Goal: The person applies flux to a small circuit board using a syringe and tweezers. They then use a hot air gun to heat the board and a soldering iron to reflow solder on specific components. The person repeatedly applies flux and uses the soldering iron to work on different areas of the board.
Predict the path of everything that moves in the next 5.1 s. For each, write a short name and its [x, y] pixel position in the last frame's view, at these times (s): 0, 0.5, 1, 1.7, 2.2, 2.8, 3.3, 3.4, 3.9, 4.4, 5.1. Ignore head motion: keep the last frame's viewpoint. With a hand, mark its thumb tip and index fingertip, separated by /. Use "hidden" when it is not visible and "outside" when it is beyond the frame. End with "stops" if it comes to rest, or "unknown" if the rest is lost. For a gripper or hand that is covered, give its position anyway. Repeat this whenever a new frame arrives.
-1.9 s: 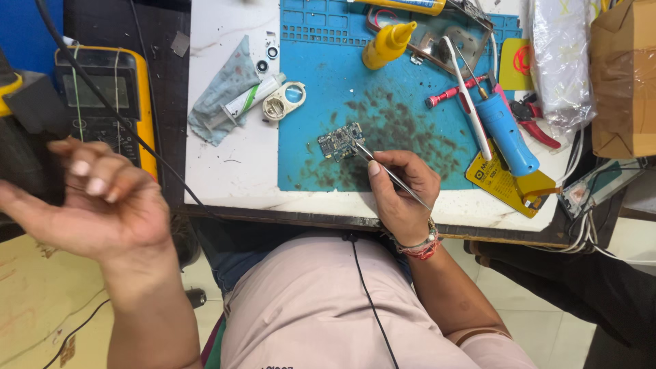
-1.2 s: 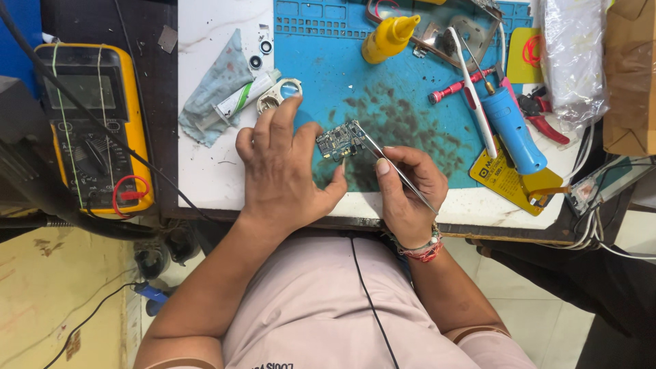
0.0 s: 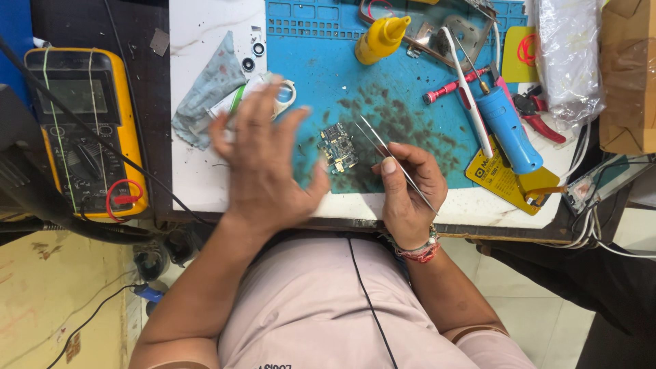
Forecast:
metal tweezers: [397, 165] [406, 164] [407, 165] [401, 165] [402, 168] [400, 167] [400, 168] [401, 167] [417, 157] [408, 150] [405, 150]
flux syringe with white and green label: [234, 100] [244, 88] [242, 90] [214, 84] [233, 76] [199, 73] [257, 93] [284, 94] [319, 133] stops
light blue cloth: [208, 87] [208, 87] [220, 70] [210, 64] [256, 117] [213, 66] stops
white folding magnifier loupe: [280, 95] [280, 95] [280, 95] [280, 95] [277, 104] [268, 81] stops
left hand: [321, 154]/[302, 109] [284, 124]/[264, 98] [251, 108]/[229, 82] [212, 105]/[196, 84] [246, 96]/[229, 86] [221, 93]/[187, 84] [240, 101]/[253, 95] [269, 107]/[284, 98] [308, 149]/[318, 123] [312, 144]/[320, 123] [311, 144]/[322, 124]
right hand: [387, 163]/[393, 149] [403, 160]/[402, 142] [395, 162]/[404, 143] [389, 163]/[398, 144] [389, 165]/[399, 148] [386, 166]/[397, 148] [386, 166]/[396, 150] [387, 165]/[397, 148] [414, 164]/[415, 141] [416, 154]/[409, 135] [411, 157]/[405, 138]

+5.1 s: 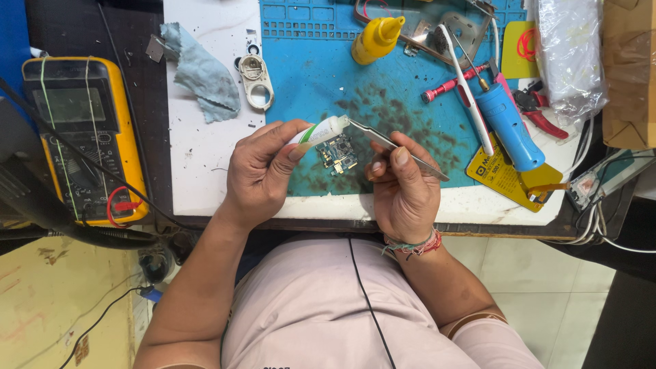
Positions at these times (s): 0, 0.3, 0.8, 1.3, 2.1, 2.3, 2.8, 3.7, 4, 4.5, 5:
metal tweezers: [399, 150] [398, 150] [398, 151] [407, 148] [392, 181] [391, 182] [388, 184] [390, 186] [401, 176] [404, 177] [406, 186]
flux syringe with white and green label: [313, 136] [311, 136] [312, 135] [302, 123] [305, 109] [305, 109] [305, 109] [305, 109] [290, 106] [238, 81] [238, 81]
black and yellow hot air gun: [12, 174] [12, 174] [12, 174] [12, 174] [12, 174] [12, 174] [12, 174] [12, 174] [12, 174] [12, 174] outside
left hand: [302, 146]/[313, 126] [302, 146]/[311, 124] [303, 146]/[312, 124] [299, 134]/[296, 110] [336, 174]/[315, 135] [339, 176]/[317, 137] [343, 173]/[318, 135] [340, 177]/[318, 139] [308, 151]/[302, 113] [265, 183]/[253, 156] [56, 201]/[22, 200]
right hand: [406, 156]/[399, 137] [403, 157]/[398, 137] [402, 157]/[398, 138] [411, 155]/[408, 136] [381, 176]/[383, 163] [379, 175]/[382, 164] [377, 177]/[379, 167] [379, 180]/[383, 169] [393, 175]/[393, 155] [397, 179]/[396, 158] [390, 190]/[394, 170]

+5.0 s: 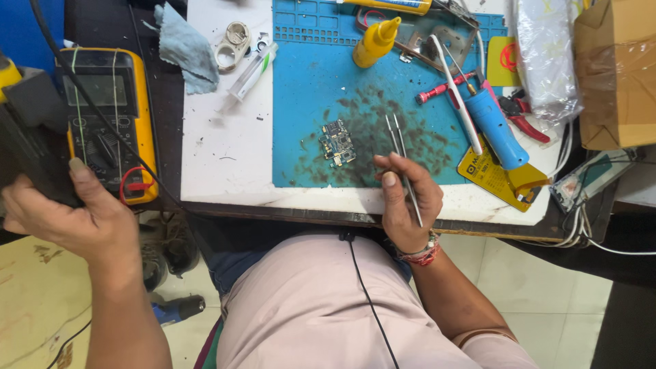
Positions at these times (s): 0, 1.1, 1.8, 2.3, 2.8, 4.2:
metal tweezers: [405, 170] [293, 196] [392, 154] [389, 159] stops
black and yellow hot air gun: [26, 149] [281, 208] [249, 59] [253, 68] stops
left hand: [79, 172]/[47, 170] [273, 263]/[232, 186] outside/[244, 30] [241, 22]/[246, 53] [246, 22]/[251, 53] [248, 25]/[250, 56]
right hand: [389, 174]/[393, 155] [286, 223]/[282, 205] [378, 151]/[381, 134] [378, 153]/[381, 143] stops

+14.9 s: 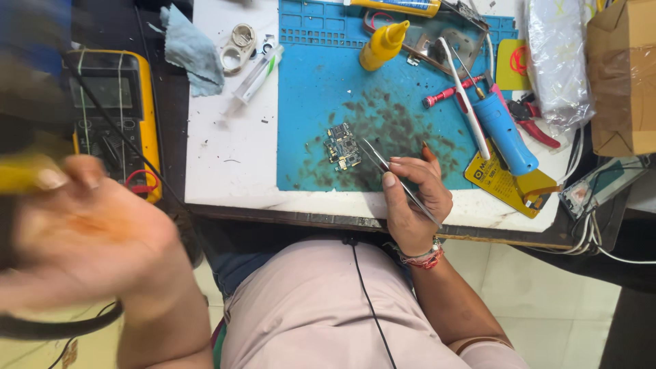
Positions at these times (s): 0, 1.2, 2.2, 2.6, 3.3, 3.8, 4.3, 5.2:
black and yellow hot air gun: [20, 195] [63, 157] stops
left hand: outside/[34, 194] [342, 174]/[322, 122] [342, 172]/[323, 125] [342, 172]/[323, 126] [342, 172]/[323, 126] [342, 172]/[323, 127] [341, 171]/[323, 127] [321, 154]/[321, 120]
right hand: [387, 175]/[393, 169] [378, 171]/[383, 166] [377, 172]/[380, 165] [376, 172]/[380, 165] [379, 171]/[384, 166] [379, 171]/[384, 166] [380, 172]/[384, 167] [387, 171]/[398, 158]

